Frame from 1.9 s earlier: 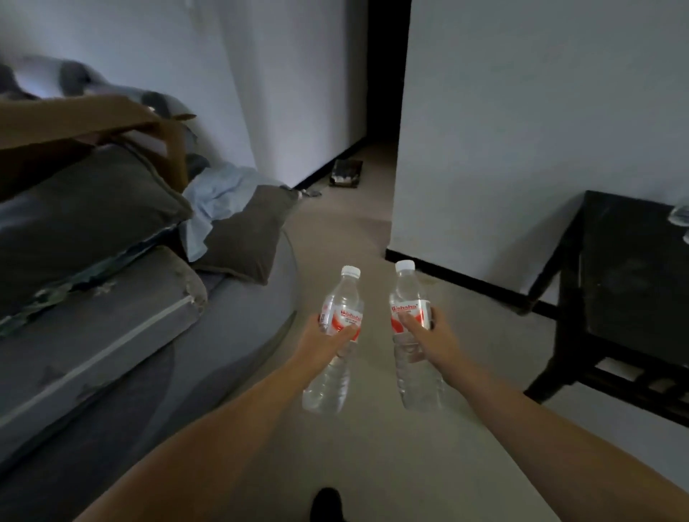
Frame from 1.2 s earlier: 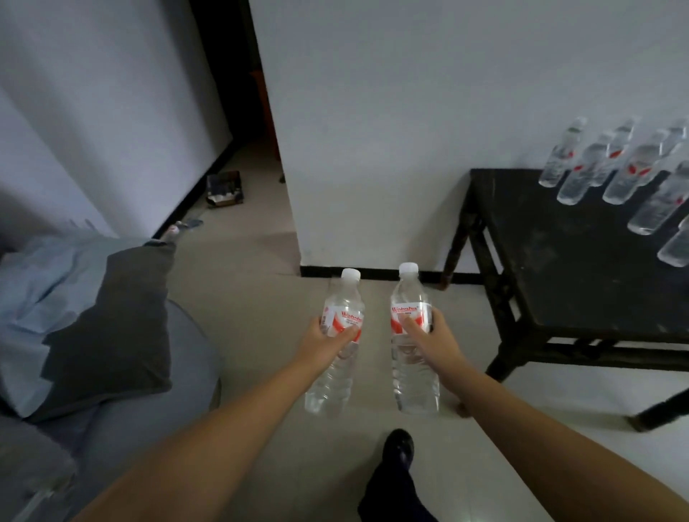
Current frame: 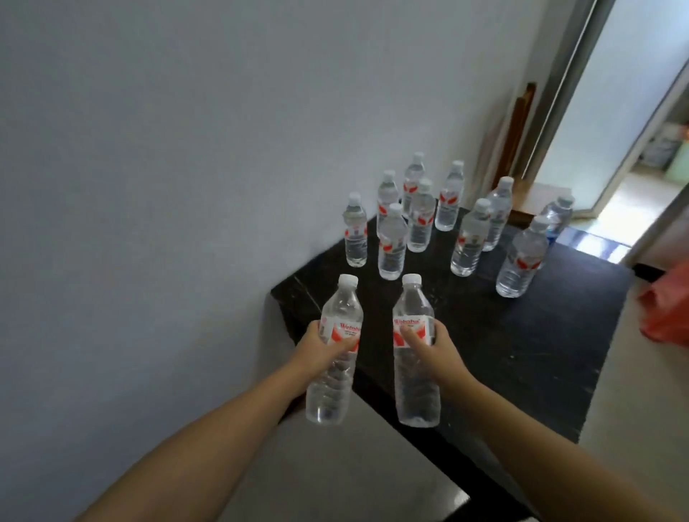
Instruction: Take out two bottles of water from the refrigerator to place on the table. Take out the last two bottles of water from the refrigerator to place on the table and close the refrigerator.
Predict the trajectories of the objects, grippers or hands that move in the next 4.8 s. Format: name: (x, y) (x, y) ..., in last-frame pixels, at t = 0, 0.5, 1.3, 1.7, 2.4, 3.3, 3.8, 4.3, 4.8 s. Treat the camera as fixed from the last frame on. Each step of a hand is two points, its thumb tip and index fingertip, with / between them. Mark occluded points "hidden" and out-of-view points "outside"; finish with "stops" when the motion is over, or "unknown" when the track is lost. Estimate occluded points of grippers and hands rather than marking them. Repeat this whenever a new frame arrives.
clear water bottle with red and white label: (336, 351) (416, 292) (444, 267) (443, 270) (443, 270) hidden hidden hidden hidden
clear water bottle with red and white label: (416, 352) (479, 308) (496, 290) (495, 292) (495, 292) hidden hidden hidden hidden
left hand: (357, 337)/(338, 326) (432, 301)/(417, 277) (453, 281)/(444, 255) (439, 284)/(422, 257) (283, 296)/(281, 287) outside unknown
right hand: (399, 326)/(418, 317) (461, 306)/(489, 293) (478, 292)/(509, 282) (478, 308)/(512, 300) (340, 298)/(344, 285) outside/(120, 520) outside unknown

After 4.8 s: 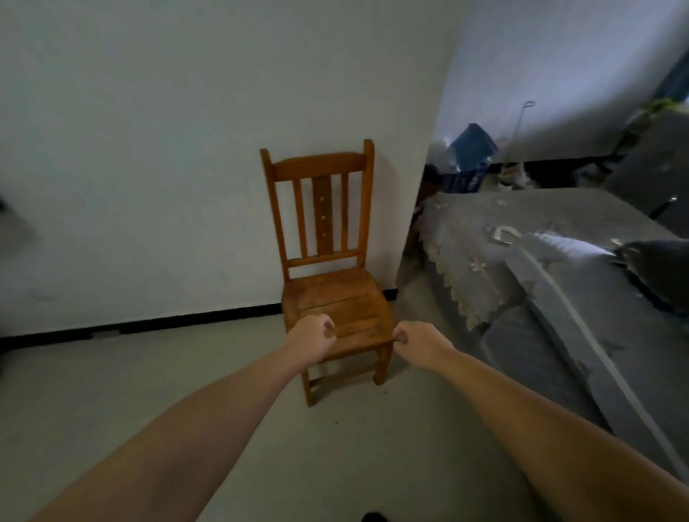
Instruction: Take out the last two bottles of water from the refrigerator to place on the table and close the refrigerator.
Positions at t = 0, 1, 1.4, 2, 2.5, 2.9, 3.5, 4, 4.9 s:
left hand: (336, 334)/(336, 330) outside outside outside outside outside outside outside outside
right hand: (393, 340)/(392, 340) (27, 322)/(35, 322) outside outside outside outside outside outside outside

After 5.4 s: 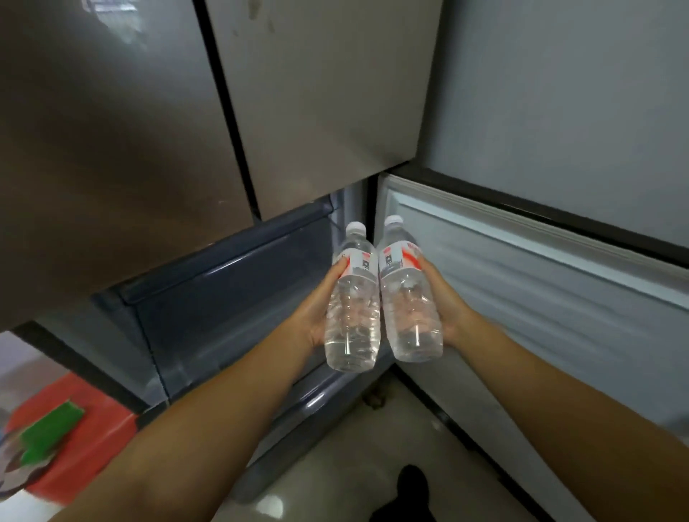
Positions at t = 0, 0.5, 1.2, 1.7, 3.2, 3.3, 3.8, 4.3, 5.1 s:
clear water bottle with red and white label: (353, 300) (514, 408) outside hidden hidden hidden hidden hidden hidden
clear water bottle with red and white label: (407, 292) (630, 467) outside hidden hidden hidden hidden hidden hidden
left hand: (355, 257)/(383, 277) (555, 406)/(523, 379) outside unknown
right hand: (408, 249)/(381, 273) (616, 435)/(629, 445) outside unknown

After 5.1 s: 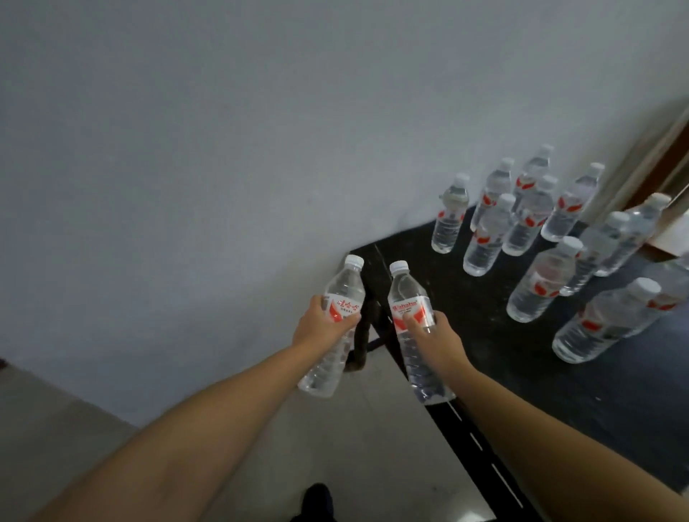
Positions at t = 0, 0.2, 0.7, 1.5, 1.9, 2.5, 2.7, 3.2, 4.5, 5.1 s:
clear water bottle with red and white label: (335, 326) (346, 275) (397, 224) (401, 228) (400, 225) (400, 225) (400, 225) hidden hidden hidden
clear water bottle with red and white label: (418, 333) (419, 289) (436, 231) (430, 240) (426, 243) (426, 243) (426, 243) hidden hidden hidden
left hand: (360, 313)/(334, 300) (369, 268)/(350, 253) (409, 230)/(397, 213) (399, 238)/(386, 224) (381, 251)/(374, 229) (263, 272)/(256, 261) (221, 301)/(208, 292) outside unknown
right hand: (404, 312)/(424, 311) (409, 284)/(437, 281) (426, 248)/(450, 240) (422, 267)/(447, 251) (406, 289)/(426, 275) (302, 273)/(306, 256) (272, 289)/(271, 272) (164, 456)/(142, 442) unknown

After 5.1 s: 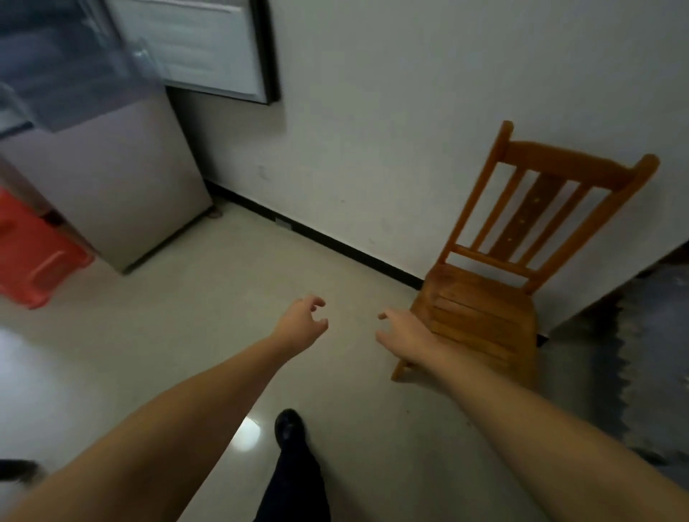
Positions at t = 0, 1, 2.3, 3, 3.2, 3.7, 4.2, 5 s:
clear plastic refrigerator drawer: (70, 75) (70, 75) (71, 56) (50, 59) (48, 57) (39, 56) stops
refrigerator compartment door with white lining: (194, 45) (194, 45) (194, 45) (194, 45) (194, 45) (194, 45) (219, 63) (129, 82)
left hand: (326, 321)/(321, 305) (181, 169)/(176, 166) (86, 105)/(76, 78) (48, 85)/(35, 68) (43, 85)/(33, 68) (86, 32)/(78, 13) outside outside
right hand: (375, 328)/(379, 313) (222, 169)/(223, 165) (119, 82)/(111, 70) (92, 75)/(73, 66) (89, 71)/(70, 64) (106, 12)/(101, 7) outside (118, 26)/(97, 18)

